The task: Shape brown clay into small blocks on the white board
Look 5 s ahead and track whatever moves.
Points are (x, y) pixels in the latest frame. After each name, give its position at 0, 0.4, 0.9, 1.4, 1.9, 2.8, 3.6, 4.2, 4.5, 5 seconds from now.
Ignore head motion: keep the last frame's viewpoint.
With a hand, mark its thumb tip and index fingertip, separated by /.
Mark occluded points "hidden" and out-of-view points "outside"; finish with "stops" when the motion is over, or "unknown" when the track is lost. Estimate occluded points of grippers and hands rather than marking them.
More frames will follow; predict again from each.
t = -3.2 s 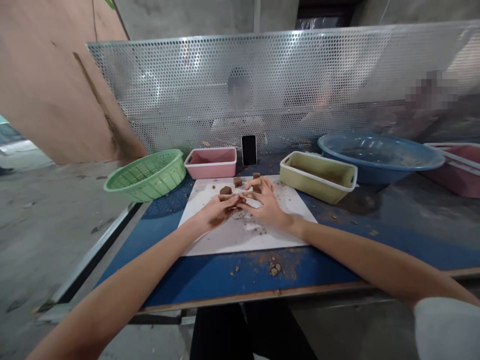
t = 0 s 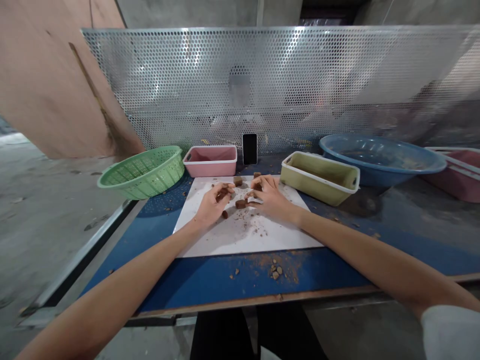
left hand: (232, 195)/(235, 190) (237, 202)/(240, 198) (244, 207)/(241, 199) (242, 210)/(245, 201) (246, 202)/(245, 201) (246, 203)/(246, 202) (245, 209)/(245, 202) (245, 212)/(244, 202) (247, 211)/(244, 187) (247, 211)/(244, 193)
right hand: (247, 202)/(246, 198) (248, 205)/(245, 202) (246, 202)/(247, 204) (250, 202)/(250, 200) (249, 207)/(256, 211) (250, 206)/(256, 212) (249, 205)/(244, 202) (247, 206)/(245, 207) (246, 205)/(248, 208) (247, 206)/(249, 209)

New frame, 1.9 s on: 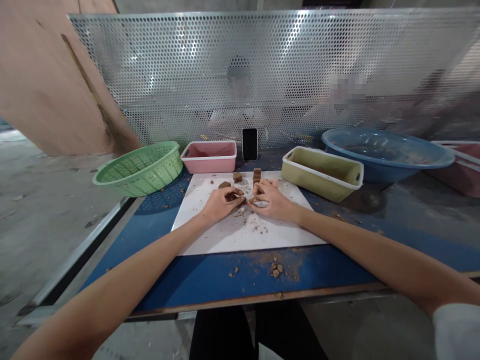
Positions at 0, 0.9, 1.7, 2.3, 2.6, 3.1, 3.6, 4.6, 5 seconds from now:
left hand: (245, 199)/(244, 198) (246, 200)/(246, 199) (245, 206)/(244, 199) (245, 209)/(243, 198) (247, 208)/(244, 184) (246, 208)/(243, 189) stops
right hand: (248, 204)/(256, 208) (249, 203)/(256, 209) (249, 202)/(244, 199) (247, 203)/(245, 204) (246, 202)/(247, 205) (247, 203)/(248, 206) (282, 156)/(290, 157) (249, 206)/(243, 200) (248, 204)/(245, 203)

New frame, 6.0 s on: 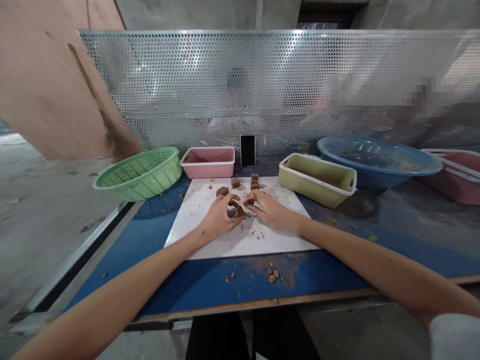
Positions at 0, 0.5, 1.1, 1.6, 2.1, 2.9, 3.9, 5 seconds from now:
left hand: (243, 215)/(240, 203) (243, 215)/(239, 202) (244, 217)/(240, 202) (248, 223)/(239, 218) (248, 219)/(242, 217) (248, 219)/(243, 218) (245, 219)/(242, 213) (248, 220)/(247, 213)

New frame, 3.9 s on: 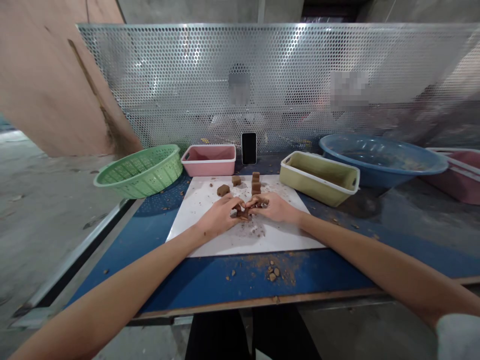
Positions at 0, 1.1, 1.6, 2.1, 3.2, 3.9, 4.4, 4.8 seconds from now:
right hand: (248, 212)/(244, 209) (251, 200)/(254, 204) (294, 164)/(312, 177) (292, 160)/(306, 174) (255, 221)/(254, 225) (256, 221)/(258, 228) (256, 220)/(257, 227) (258, 215)/(255, 221)

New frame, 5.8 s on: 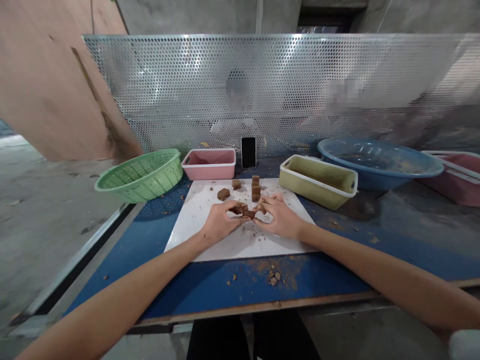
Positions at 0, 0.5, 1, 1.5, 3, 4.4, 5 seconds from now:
brown clay piece: (248, 213) (249, 216) (250, 218) (251, 223) (250, 220) stops
left hand: (249, 217)/(246, 210) (247, 210)/(248, 211) (247, 210)/(247, 210) (245, 211)/(247, 208) (257, 230)/(255, 206) (249, 230)/(254, 218) (251, 226)/(252, 212)
right hand: (253, 218)/(255, 215) (253, 219)/(255, 218) (255, 222)/(254, 219) (254, 229)/(258, 223) (255, 231)/(250, 225) (260, 207)/(262, 211) (256, 222)/(255, 215)

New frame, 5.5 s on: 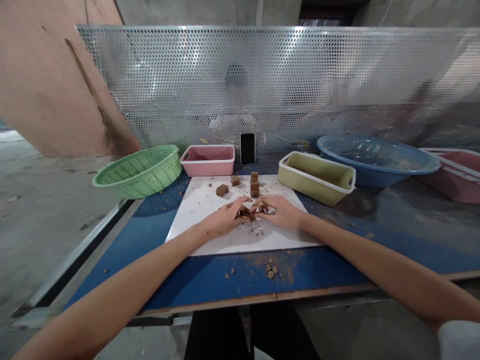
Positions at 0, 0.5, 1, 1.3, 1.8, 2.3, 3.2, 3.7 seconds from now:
right hand: (255, 215)/(251, 214) (256, 211)/(255, 209) (255, 210)/(253, 208) (255, 210)/(252, 209) (255, 211)/(253, 208) (255, 211)/(253, 209) (267, 205)/(260, 213) (260, 214)/(264, 222)

